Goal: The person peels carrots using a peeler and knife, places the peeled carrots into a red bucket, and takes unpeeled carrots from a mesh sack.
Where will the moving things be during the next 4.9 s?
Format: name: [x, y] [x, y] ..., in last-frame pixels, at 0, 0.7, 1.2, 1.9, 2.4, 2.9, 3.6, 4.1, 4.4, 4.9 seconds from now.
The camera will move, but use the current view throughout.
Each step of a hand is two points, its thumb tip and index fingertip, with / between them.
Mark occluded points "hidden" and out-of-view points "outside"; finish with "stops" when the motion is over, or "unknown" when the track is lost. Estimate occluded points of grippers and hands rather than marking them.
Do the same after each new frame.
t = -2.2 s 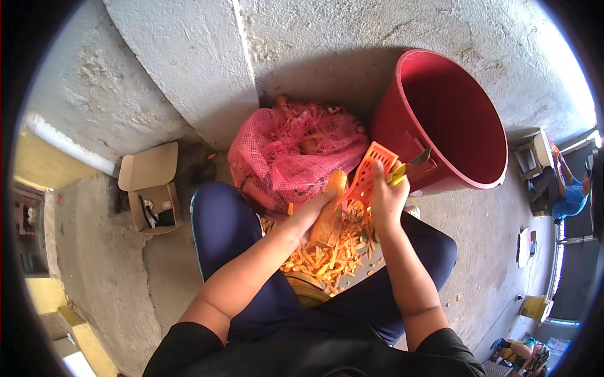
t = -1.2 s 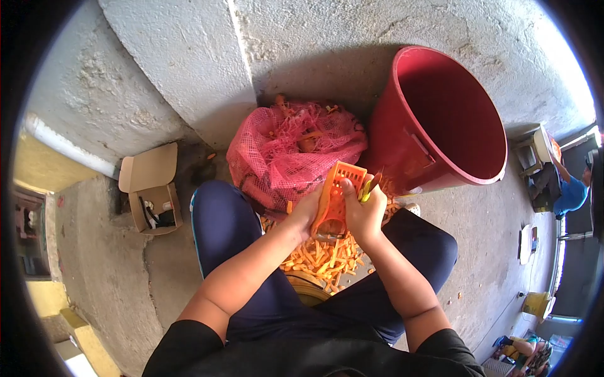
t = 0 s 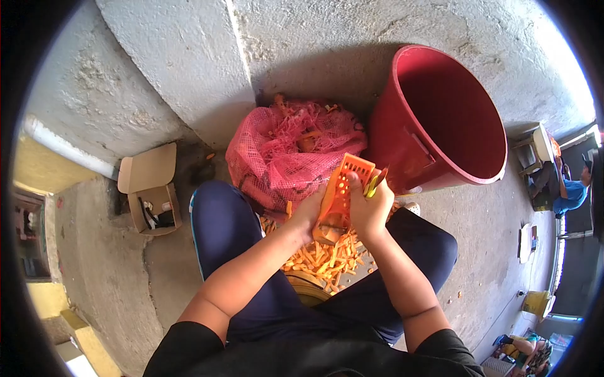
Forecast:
large carrot: [328, 219] [319, 199] [316, 195] [329, 224] [331, 230] [330, 239] [304, 200] [309, 204] [305, 214] [315, 237]
orange plastic peeler: [342, 195] [370, 187] [349, 214] [382, 176] [399, 168] [381, 182] [353, 214] [348, 219] [345, 224] [346, 224]
small knife with yellow-green handle: [376, 183] [385, 171] [350, 193] [418, 168] [430, 165] [417, 172] [352, 192] [347, 197] [343, 203] [336, 207]
left hand: [327, 183]/[347, 191] [332, 211]/[324, 189] [325, 208]/[319, 190] [346, 234]/[343, 219] [338, 244]/[341, 223] [343, 249]/[352, 225] [321, 205]/[319, 188] [324, 213]/[323, 193] [321, 225]/[322, 207] [323, 250]/[329, 231]
right hand: [351, 173]/[361, 173] [369, 170]/[376, 173] [346, 198]/[354, 199] [401, 159]/[395, 170] [417, 153]/[412, 159] [400, 161]/[391, 165] [350, 199]/[358, 200] [342, 203]/[347, 204] [337, 208]/[342, 207] [329, 217]/[331, 215]

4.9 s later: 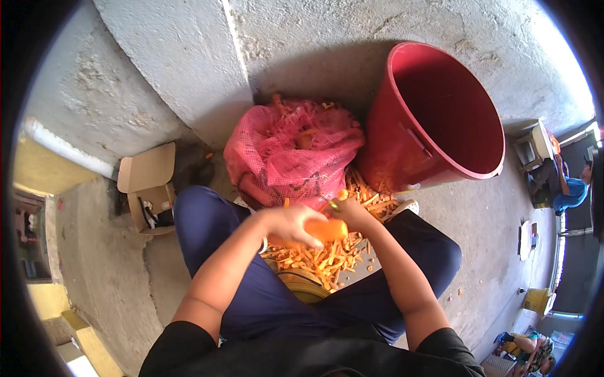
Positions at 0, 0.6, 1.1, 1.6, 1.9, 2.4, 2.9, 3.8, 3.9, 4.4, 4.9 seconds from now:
large carrot: [311, 232] [336, 195] [326, 211] [322, 204] [322, 205] [326, 207] [323, 206] [314, 200] [310, 201] [305, 193] [306, 187]
orange plastic peeler: [342, 219] [343, 219] [349, 194] [375, 171] [362, 175] [370, 173] [362, 176] [359, 188] [354, 195] [342, 217] [337, 219]
small knife with yellow-green handle: [333, 204] [354, 174] [366, 176] [409, 167] [394, 171] [402, 169] [393, 172] [372, 172] [362, 178] [343, 190] [337, 193]
left hand: [320, 245]/[326, 226] [339, 212]/[342, 188] [329, 221]/[332, 203] [329, 211]/[336, 199] [332, 211]/[340, 204] [331, 213]/[339, 208] [330, 214]/[339, 207] [322, 205]/[324, 184] [320, 195]/[324, 183] [317, 187]/[318, 178] [320, 184]/[319, 178]
right hand: [326, 213]/[328, 212] [340, 186]/[330, 184] [352, 175]/[347, 178] [386, 160]/[388, 159] [365, 167]/[374, 165] [373, 162]/[382, 162] [366, 165]/[374, 165] [359, 175]/[367, 173] [351, 184]/[360, 180] [336, 201]/[347, 202] [332, 200]/[341, 203]

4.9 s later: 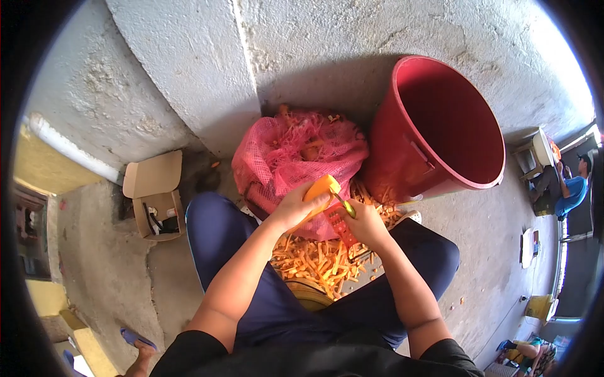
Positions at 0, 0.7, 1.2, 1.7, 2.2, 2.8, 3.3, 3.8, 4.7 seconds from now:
large carrot: [314, 198] [318, 199] [319, 201] [319, 203] [319, 203] [317, 204] [315, 208] [317, 208] [333, 214]
orange plastic peeler: [343, 229] [346, 232] [343, 234] [342, 235] [342, 236] [341, 236] [340, 238] [337, 237] [325, 249]
left hand: [328, 195]/[327, 189] [333, 210]/[325, 196] [330, 215]/[321, 195] [329, 217]/[322, 199] [329, 218]/[321, 197] [326, 221]/[321, 197] [321, 227]/[316, 205] [319, 223]/[312, 199] [339, 230]/[339, 202]
right hand: [339, 211]/[348, 214] [337, 211]/[347, 216] [334, 212]/[343, 217] [334, 213]/[342, 216] [333, 213]/[342, 216] [333, 215]/[340, 217] [329, 216]/[334, 218] [329, 217]/[336, 217] [316, 232]/[309, 224]

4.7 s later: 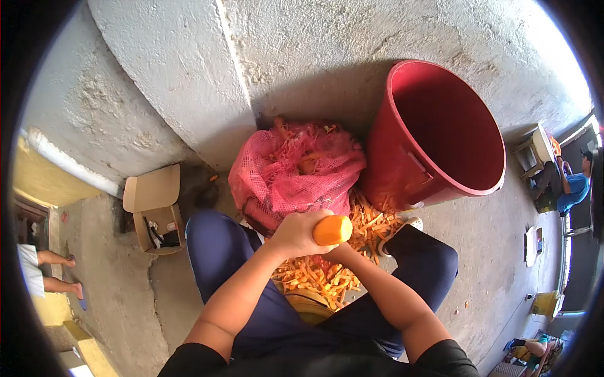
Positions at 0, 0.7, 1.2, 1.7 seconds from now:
large carrot: [328, 231] [450, 150] hidden hidden
orange plastic peeler: [324, 263] [335, 267] [343, 269] [348, 270]
left hand: [336, 247]/[334, 218] [454, 166]/[469, 139] [438, 165]/[435, 151] [291, 197]/[289, 195]
right hand: [314, 246]/[307, 238] [316, 255]/[310, 234] [327, 256]/[329, 250] [335, 258]/[341, 254]

